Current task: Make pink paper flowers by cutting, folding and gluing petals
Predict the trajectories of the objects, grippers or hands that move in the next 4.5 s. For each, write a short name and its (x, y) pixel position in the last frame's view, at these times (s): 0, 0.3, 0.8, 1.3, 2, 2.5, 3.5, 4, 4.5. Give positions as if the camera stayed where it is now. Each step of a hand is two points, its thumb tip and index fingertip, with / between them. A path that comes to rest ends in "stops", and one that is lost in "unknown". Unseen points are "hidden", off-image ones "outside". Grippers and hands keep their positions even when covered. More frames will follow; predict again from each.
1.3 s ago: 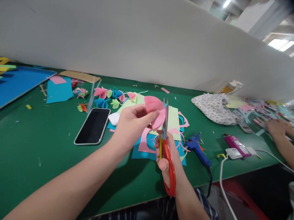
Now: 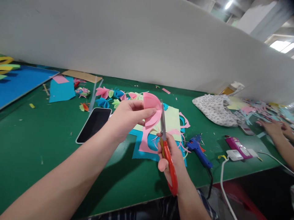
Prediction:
folded pink paper petals: (153, 109) (155, 111) (156, 112) (155, 112) (157, 115) (155, 114) (154, 114) (156, 118) (154, 118)
left hand: (157, 111)/(157, 113) (158, 111)/(159, 111) (159, 113)/(161, 112) (158, 112)/(158, 115) (162, 117)/(161, 119) (159, 117)/(155, 122) (160, 112)/(155, 120) (162, 116)/(160, 122) (161, 117)/(159, 122)
right hand: (159, 151)/(156, 134) (154, 154)/(158, 132) (157, 160)/(159, 132) (158, 154)/(157, 133) (168, 174)/(159, 133) (158, 166)/(158, 132) (169, 177)/(157, 132) (171, 172)/(159, 131) (166, 172)/(158, 133)

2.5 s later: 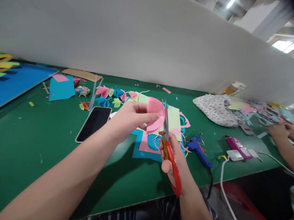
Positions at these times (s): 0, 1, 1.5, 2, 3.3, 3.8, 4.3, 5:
folded pink paper petals: (156, 114) (155, 114) (157, 117) (155, 117) (151, 122) (150, 124) (148, 121) (154, 122)
left hand: (159, 117)/(156, 121) (161, 111)/(156, 119) (163, 116)/(161, 121) (162, 116)/(159, 121) (158, 123)/(156, 128) (157, 124)/(154, 129) (155, 120)/(149, 126) (161, 116)/(157, 120)
right hand: (159, 166)/(159, 132) (170, 177)/(158, 131) (172, 173)/(159, 131) (167, 173)/(158, 133) (168, 179)/(157, 135) (168, 176)/(158, 133) (163, 181)/(157, 137) (174, 181)/(159, 133)

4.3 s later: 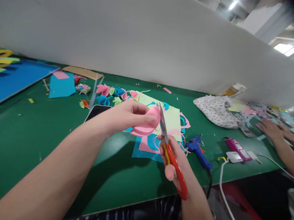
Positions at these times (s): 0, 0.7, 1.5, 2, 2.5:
folded pink paper petals: (149, 121) (155, 121) stops
left hand: (156, 120)/(150, 126) (162, 116)/(158, 119) (163, 115)/(155, 116) stops
right hand: (164, 182)/(158, 137) (176, 182)/(159, 133) (175, 180)/(158, 135) unknown

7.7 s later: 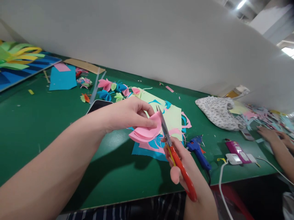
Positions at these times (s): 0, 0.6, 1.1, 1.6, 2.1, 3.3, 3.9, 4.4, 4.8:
red and yellow handled scissors: (172, 150) (172, 151) (176, 146) (187, 135) (188, 136) (170, 125) (178, 125) stops
folded pink paper petals: (148, 129) (145, 130) (149, 128) (172, 127) (171, 128) (152, 125) (154, 135) stops
left hand: (157, 127)/(155, 126) (153, 128)/(151, 128) (156, 125)/(157, 122) (176, 126)/(173, 117) (175, 121)/(172, 123) (157, 125)/(154, 121) (156, 137)/(157, 131) stops
right hand: (171, 177)/(163, 141) (165, 161)/(161, 142) (186, 169)/(167, 135) (172, 134)/(177, 124) (172, 137)/(179, 125) (170, 131)/(169, 124) (183, 126)/(172, 126) (169, 133)/(166, 130) (166, 136)/(164, 131)

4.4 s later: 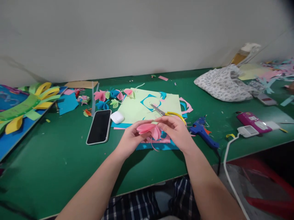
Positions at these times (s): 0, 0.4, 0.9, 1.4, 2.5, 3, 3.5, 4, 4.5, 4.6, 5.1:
folded pink paper petals: (150, 130) (149, 130) (153, 124) (153, 123) (150, 125) (151, 123) (152, 124) (150, 124) (147, 124) stops
left hand: (152, 132)/(151, 122) (150, 131)/(151, 123) (147, 129)/(143, 119) (147, 130)/(149, 124) (147, 131)/(149, 128) (149, 132)/(151, 129) (148, 132)/(152, 130) (147, 132)/(150, 129) (145, 129)/(146, 128) stops
right hand: (159, 124)/(156, 122) (158, 127)/(155, 124) (160, 124)/(157, 118) (158, 124)/(155, 119) (154, 130)/(152, 117) (153, 129)/(155, 114) (155, 130)/(156, 116) (154, 129)/(156, 115) (152, 128)/(156, 116) (152, 129)/(155, 117) (154, 128)/(156, 117)

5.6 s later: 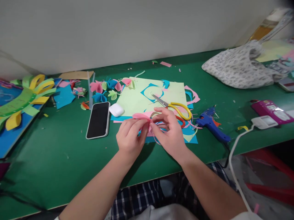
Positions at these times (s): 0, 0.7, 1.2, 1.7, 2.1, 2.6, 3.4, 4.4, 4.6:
folded pink paper petals: (143, 119) (143, 119) (149, 122) (149, 123) (150, 124) stops
left hand: (146, 124)/(148, 121) (146, 126)/(149, 123) (146, 133)/(150, 128) (150, 132)/(142, 114) (150, 129)/(146, 116) (148, 127)/(147, 117) (150, 129)/(151, 120) (151, 128)/(153, 122) (151, 128)/(153, 122)
right hand: (153, 125)/(154, 110) (154, 125)/(154, 110) (157, 122)/(161, 105) (158, 121)/(164, 102) (158, 122)/(163, 103) (159, 123)/(163, 102) (160, 123)/(163, 103) (160, 122)/(164, 100) (160, 122)/(164, 100)

